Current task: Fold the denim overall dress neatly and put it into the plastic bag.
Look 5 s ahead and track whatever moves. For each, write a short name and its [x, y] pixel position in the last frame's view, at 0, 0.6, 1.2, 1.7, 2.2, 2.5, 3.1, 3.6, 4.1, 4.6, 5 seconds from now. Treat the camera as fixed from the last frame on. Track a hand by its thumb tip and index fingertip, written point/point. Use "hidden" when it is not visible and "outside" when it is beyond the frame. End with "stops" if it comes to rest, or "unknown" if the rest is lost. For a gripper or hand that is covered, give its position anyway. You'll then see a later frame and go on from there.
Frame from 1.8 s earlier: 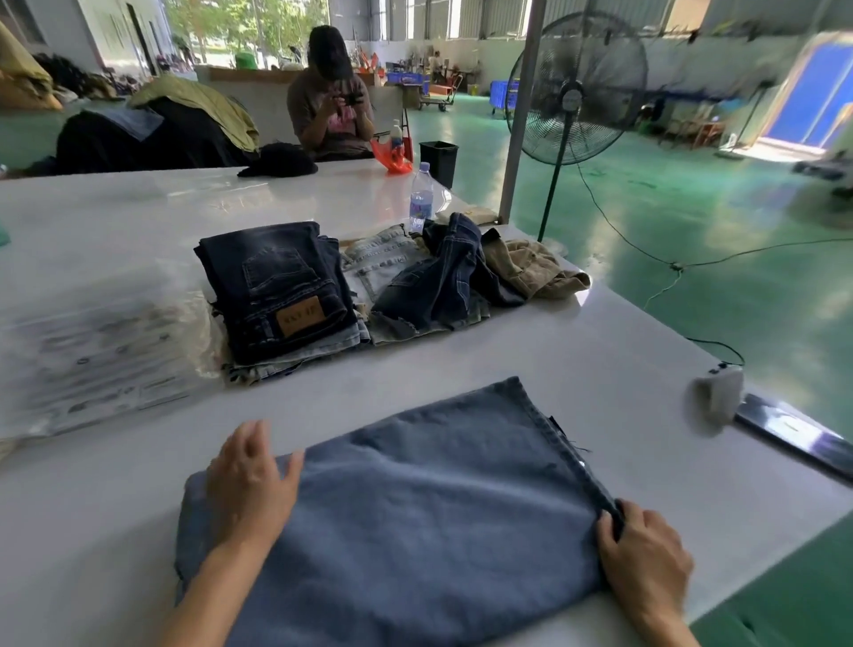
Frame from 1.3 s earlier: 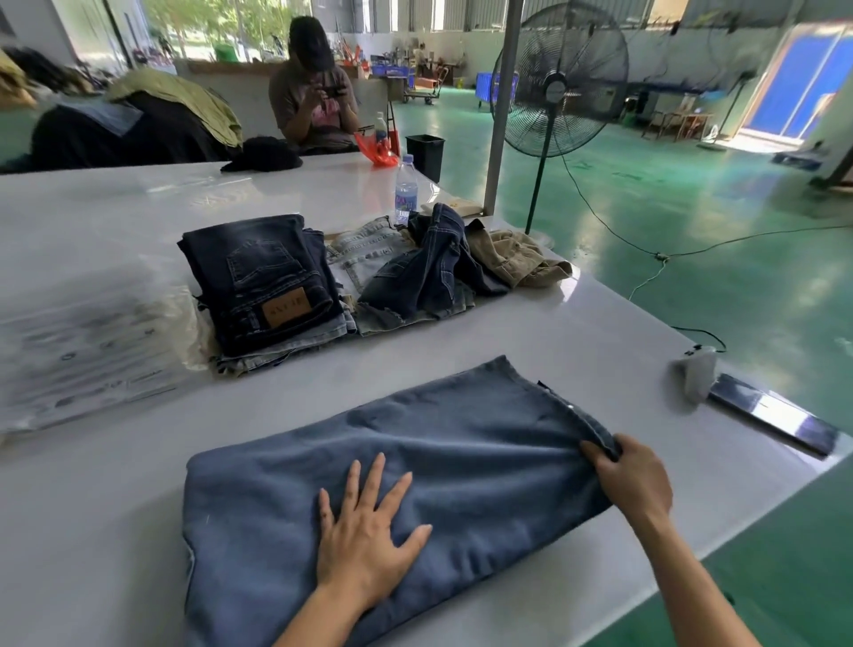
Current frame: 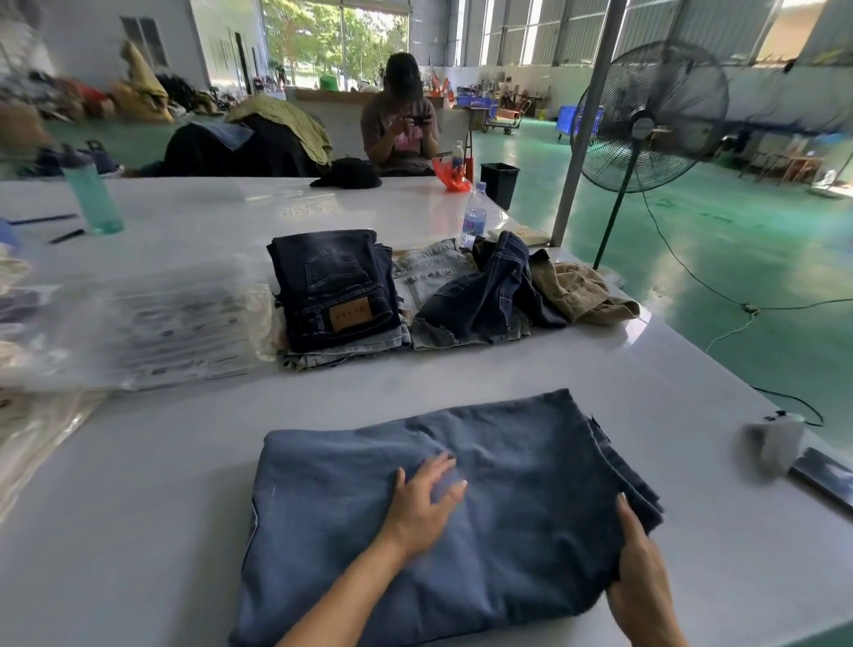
blue denim overall dress: [446, 520] [371, 530] [375, 516] [358, 523] [344, 521] [346, 520] [484, 484] [485, 494] [464, 512] [462, 491] [462, 494]
left hand: [461, 476]/[450, 454] [265, 452]/[320, 489] [328, 539]/[331, 500] [319, 538]/[298, 551] [261, 548]/[234, 574] [267, 513]/[242, 550] [352, 528]/[338, 509] [364, 549]/[386, 530] [379, 610]/[374, 560] [415, 527]/[412, 554] [456, 489]/[425, 498]
right hand: [613, 485]/[591, 491] [279, 608]/[274, 538] [409, 508]/[424, 445] [332, 455]/[338, 417] [332, 478]/[339, 440] [309, 500]/[313, 458] [385, 544]/[395, 476] [483, 536]/[454, 486] [543, 590]/[522, 580] [550, 537]/[531, 533] [488, 473]/[469, 454]

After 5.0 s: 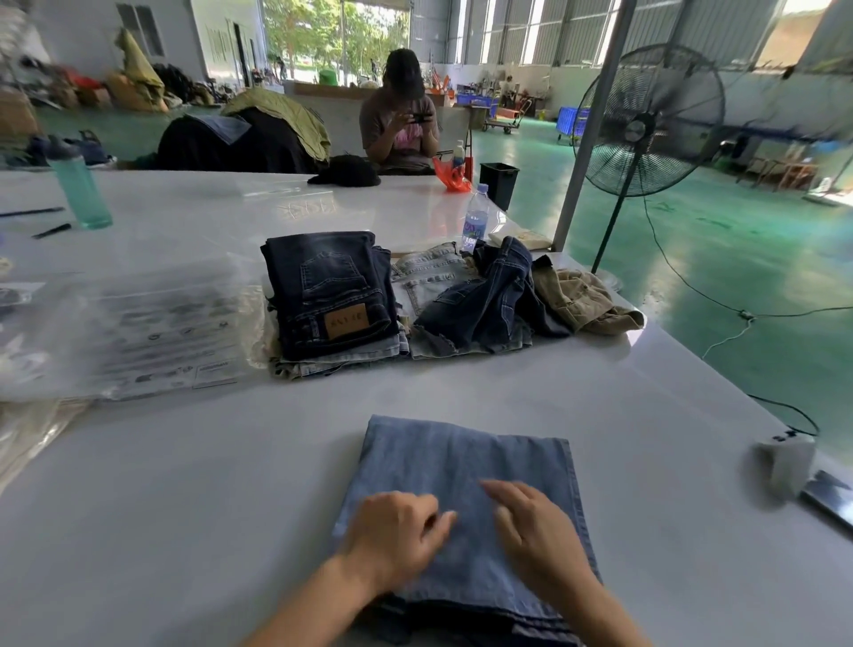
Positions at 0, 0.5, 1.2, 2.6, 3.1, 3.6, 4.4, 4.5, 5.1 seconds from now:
blue denim overall dress: [464, 523] [468, 513] [482, 512] [495, 504] stops
clear printed plastic bag: [153, 336] [153, 336] [153, 336] [453, 485] [321, 475] [232, 469] [140, 579] stops
left hand: [458, 519]/[424, 526] [438, 501]/[406, 447] [479, 567]/[463, 496] [443, 417]/[449, 442] unknown
right hand: [491, 501]/[471, 478] [569, 438]/[583, 442] [504, 424]/[521, 397] unknown

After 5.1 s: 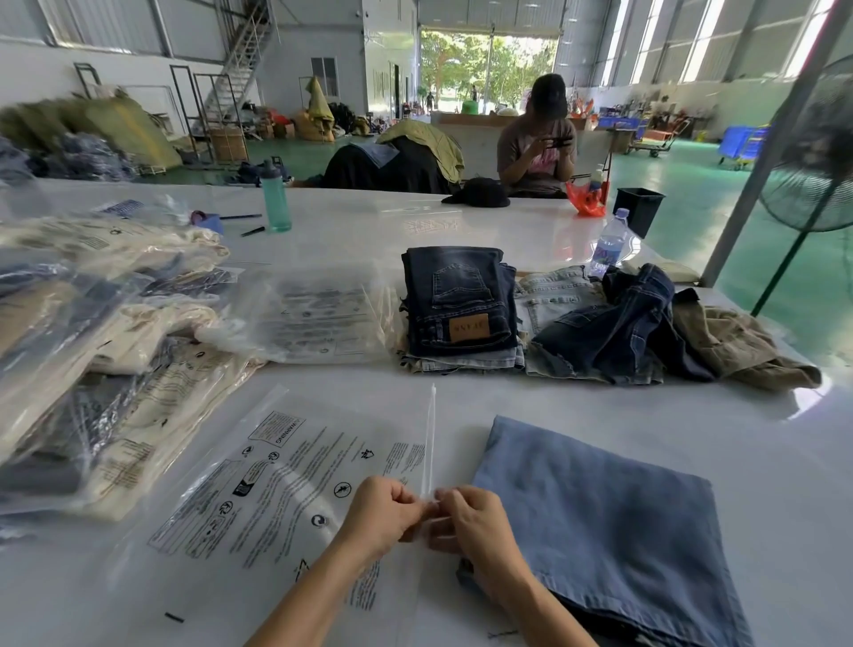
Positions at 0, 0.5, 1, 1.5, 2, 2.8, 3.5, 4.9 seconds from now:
blue denim overall dress: [602, 531] [602, 531] [591, 536] [595, 535] [596, 576] [586, 522] [533, 531] [483, 508]
clear printed plastic bag: [287, 507] [305, 507] [302, 493] [302, 493] [302, 493] [307, 501] [346, 490] [373, 473]
left hand: [436, 505]/[422, 518] [304, 426]/[308, 426] [502, 489]/[450, 488] [516, 505]/[457, 486] [452, 494]/[443, 490] [464, 541]/[446, 496] [471, 502]/[494, 470] [423, 542]/[441, 456]
right hand: [439, 497]/[423, 518] [472, 507]/[462, 505] [591, 487]/[606, 442] [592, 493]/[579, 452] outside/[594, 586] [588, 537]/[573, 475] [477, 522]/[483, 483] [542, 510]/[542, 469]

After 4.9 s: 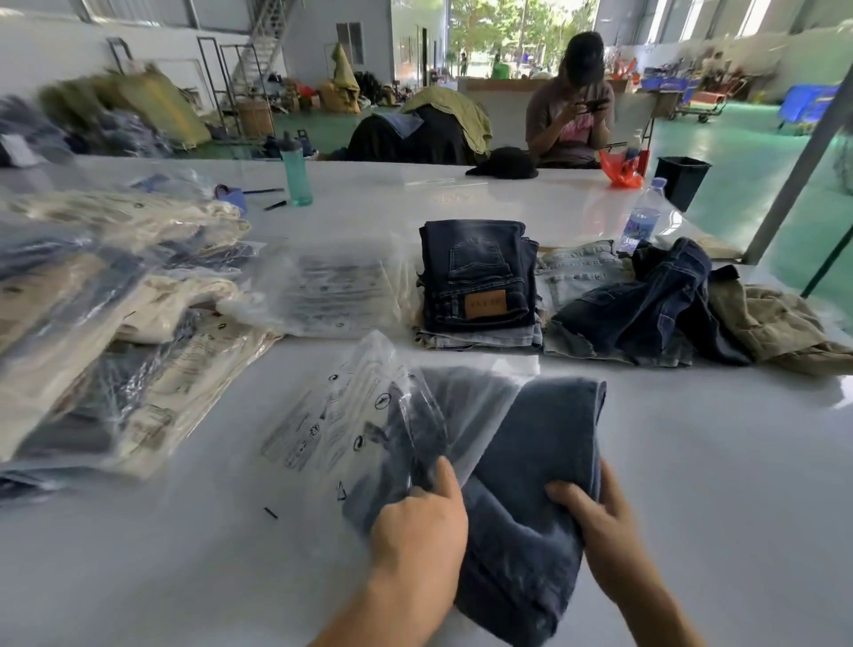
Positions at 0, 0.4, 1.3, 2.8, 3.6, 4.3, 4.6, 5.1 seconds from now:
blue denim overall dress: [486, 487] [467, 502] [356, 438] [395, 440] [416, 442] [416, 443] [433, 440] [425, 442]
clear printed plastic bag: [380, 447] [380, 450] [373, 444] [394, 445] [414, 446] [416, 454] [432, 452] [429, 449]
left hand: [424, 517]/[445, 433] [474, 542]/[463, 510] [518, 530]/[479, 506] [486, 474]/[477, 421] [559, 372]/[548, 373] [559, 367]/[560, 372] [522, 327]/[524, 334] [552, 384]/[524, 352]
right hand: [548, 492]/[551, 451] [544, 511]/[547, 493] [556, 596]/[546, 591] [528, 463]/[531, 458] [559, 381]/[554, 383] [558, 372]/[561, 378] [551, 439]/[560, 446] [589, 555]/[589, 568]

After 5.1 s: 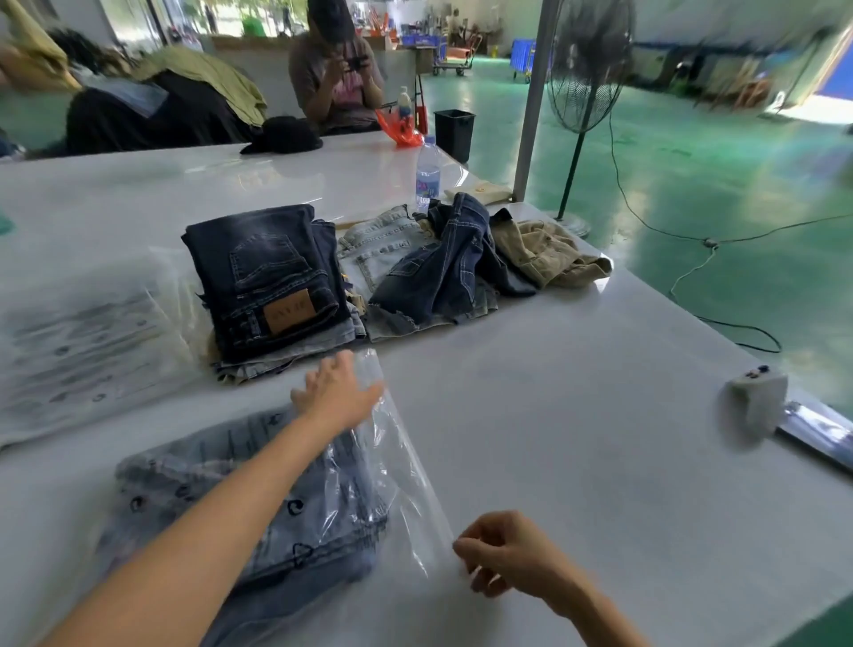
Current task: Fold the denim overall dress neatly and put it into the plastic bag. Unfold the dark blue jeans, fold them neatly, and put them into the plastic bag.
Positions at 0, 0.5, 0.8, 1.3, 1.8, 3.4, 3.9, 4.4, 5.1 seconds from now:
blue denim overall dress: [247, 520] [214, 559] [202, 579] [199, 618] [198, 596] hidden hidden hidden hidden
clear printed plastic bag: [260, 520] [214, 559] [202, 579] [199, 618] [198, 596] hidden hidden hidden hidden
left hand: [381, 381]/[344, 355] outside/[334, 630] [94, 594]/outside [126, 564]/[50, 582] [144, 533]/[132, 541] unknown
right hand: [457, 548]/[460, 559] [404, 463]/[404, 452] [272, 532]/[323, 501] [306, 475]/[340, 498] [293, 472]/[293, 453] unknown

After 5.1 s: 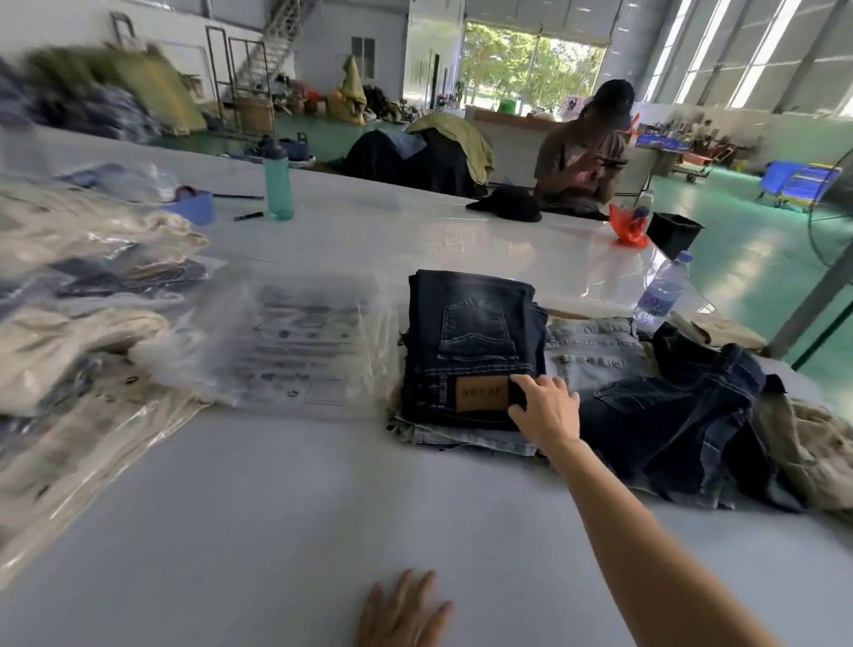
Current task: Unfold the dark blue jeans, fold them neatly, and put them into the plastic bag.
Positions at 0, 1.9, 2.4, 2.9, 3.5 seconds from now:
dark blue jeans: [473, 347] hidden outside outside outside

